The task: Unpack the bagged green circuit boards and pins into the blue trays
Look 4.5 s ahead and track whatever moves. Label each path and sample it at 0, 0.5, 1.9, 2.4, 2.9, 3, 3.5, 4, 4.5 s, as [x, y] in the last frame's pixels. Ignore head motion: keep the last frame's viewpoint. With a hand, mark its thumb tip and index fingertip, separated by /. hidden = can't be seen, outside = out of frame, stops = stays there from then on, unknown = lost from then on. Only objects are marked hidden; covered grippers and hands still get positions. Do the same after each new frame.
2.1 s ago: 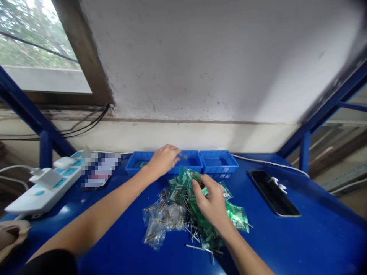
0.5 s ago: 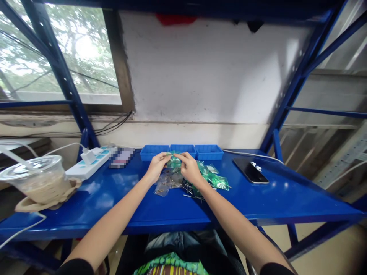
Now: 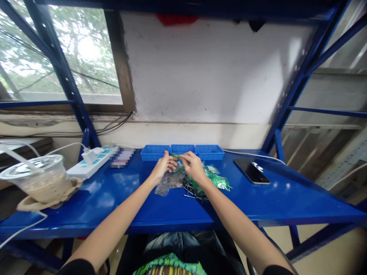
green circuit board bag: hidden hidden [177, 157] [165, 137] [156, 153] stops
green circuit board bag: hidden hidden hidden hidden [178, 166] [177, 165] [174, 162] [181, 153] [177, 156]
left hand: [174, 154]/[179, 161] [161, 148]/[157, 146] [175, 160]/[177, 158] unknown
right hand: [182, 158]/[177, 157] [184, 158]/[182, 156] [181, 157]/[179, 161] [171, 142]/[170, 135] [180, 161]/[178, 161] [181, 159]/[178, 159] [184, 162]/[181, 162] [181, 154]/[180, 153] [181, 153]/[179, 158]

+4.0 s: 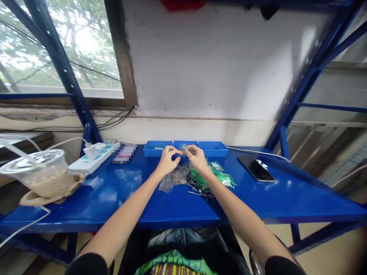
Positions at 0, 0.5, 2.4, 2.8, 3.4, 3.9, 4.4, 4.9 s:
small clear bag of pins: hidden hidden hidden [172, 159] [167, 150] [174, 150] [179, 150] [188, 139]
left hand: [179, 156]/[182, 155] [180, 154]/[182, 152] [173, 162]/[171, 160] [173, 158]/[174, 158] [171, 149]/[171, 147] [172, 147]/[176, 152] [174, 154]/[178, 153] [169, 167]/[166, 163]

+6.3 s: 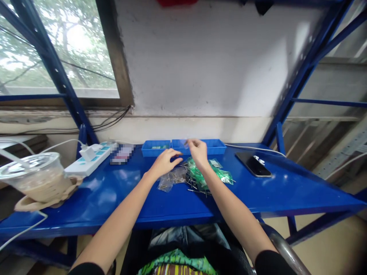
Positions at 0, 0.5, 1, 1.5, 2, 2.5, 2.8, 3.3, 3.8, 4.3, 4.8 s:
small clear bag of pins: hidden [171, 167] [178, 150] [175, 149] [203, 126] hidden hidden hidden hidden hidden hidden
small clear bag of pins: hidden hidden hidden hidden [176, 168] [177, 156] [176, 154] [172, 150] [174, 151] [187, 143] hidden
left hand: [181, 160]/[182, 158] [175, 163]/[174, 162] [176, 154]/[176, 154] [172, 150]/[173, 149] [180, 172]/[180, 169] [172, 151]/[173, 152] [173, 150]/[174, 150] [171, 147]/[169, 146] [171, 147]/[171, 150] [179, 159]/[180, 153] [175, 163]/[176, 163]
right hand: [189, 139]/[186, 142] [182, 147]/[183, 149] [181, 147]/[180, 149] [178, 150]/[174, 153] [203, 133]/[202, 128] [180, 146]/[177, 158] [176, 151]/[175, 158] [175, 152]/[177, 155] [180, 152]/[176, 150] [193, 138]/[192, 141] [190, 147]/[189, 150]

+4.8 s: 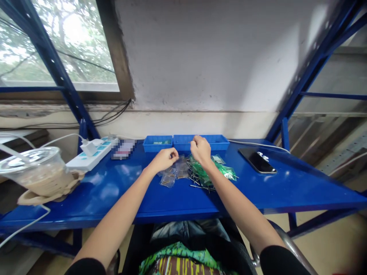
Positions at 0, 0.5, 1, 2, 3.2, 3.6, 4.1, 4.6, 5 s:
small clear bag of pins: [178, 160] [177, 146] [176, 146] [191, 139] hidden hidden hidden hidden hidden
small clear bag of pins: hidden hidden hidden [179, 167] [176, 145] [197, 134] hidden hidden hidden
left hand: [178, 158]/[178, 159] [176, 147]/[176, 146] [171, 142]/[179, 154] [181, 172]/[181, 169] [175, 145]/[174, 146] [182, 156]/[183, 152] [179, 168]/[181, 162] [175, 157]/[176, 152] [177, 150]/[180, 150]
right hand: [194, 143]/[192, 146] [179, 149]/[178, 146] [183, 146]/[179, 146] [195, 136]/[194, 137] [179, 149]/[178, 149] [201, 129]/[200, 133] [188, 144]/[189, 143] [180, 151]/[182, 156] [180, 144]/[180, 155]

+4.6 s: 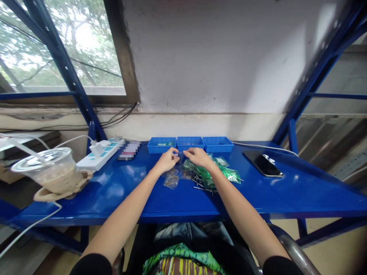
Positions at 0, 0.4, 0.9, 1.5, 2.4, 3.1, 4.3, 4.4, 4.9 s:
small clear bag of pins: [179, 157] [182, 152] [181, 149] [225, 123] hidden hidden hidden hidden hidden
green circuit board bag: hidden hidden hidden hidden hidden hidden [200, 164] [199, 162] [183, 155]
left hand: [178, 158]/[179, 153] [180, 151]/[183, 152] [178, 147]/[178, 148] [188, 162]/[184, 158] [183, 152]/[184, 151] [192, 159]/[195, 150] [201, 159]/[203, 158] [198, 158]/[199, 159] [181, 151]/[183, 153]
right hand: [183, 152]/[185, 157] [183, 145]/[183, 157] [187, 150]/[181, 147] [224, 126]/[221, 126] [188, 144]/[188, 149] [196, 136]/[194, 144] [199, 139]/[196, 140] [197, 136]/[194, 138] [189, 111]/[187, 114]

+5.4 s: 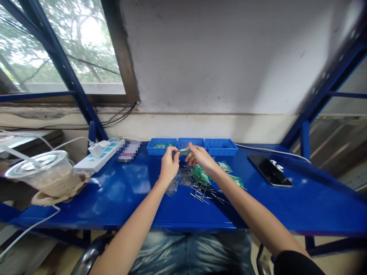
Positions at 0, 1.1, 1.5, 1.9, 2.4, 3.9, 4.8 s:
green circuit board bag: [183, 151] [184, 152] [185, 151] [172, 141] [166, 147] stops
left hand: [178, 153]/[179, 152] [182, 152]/[182, 152] [182, 154]/[186, 155] [171, 140]/[171, 141] [182, 166]/[183, 167] [189, 166]/[190, 166] [184, 155]/[183, 161]
right hand: [187, 144]/[185, 152] [189, 157]/[183, 155] [190, 153]/[185, 154] [190, 158]/[182, 152] [189, 158]/[188, 157] [228, 135]/[224, 135] [192, 157]/[192, 155]

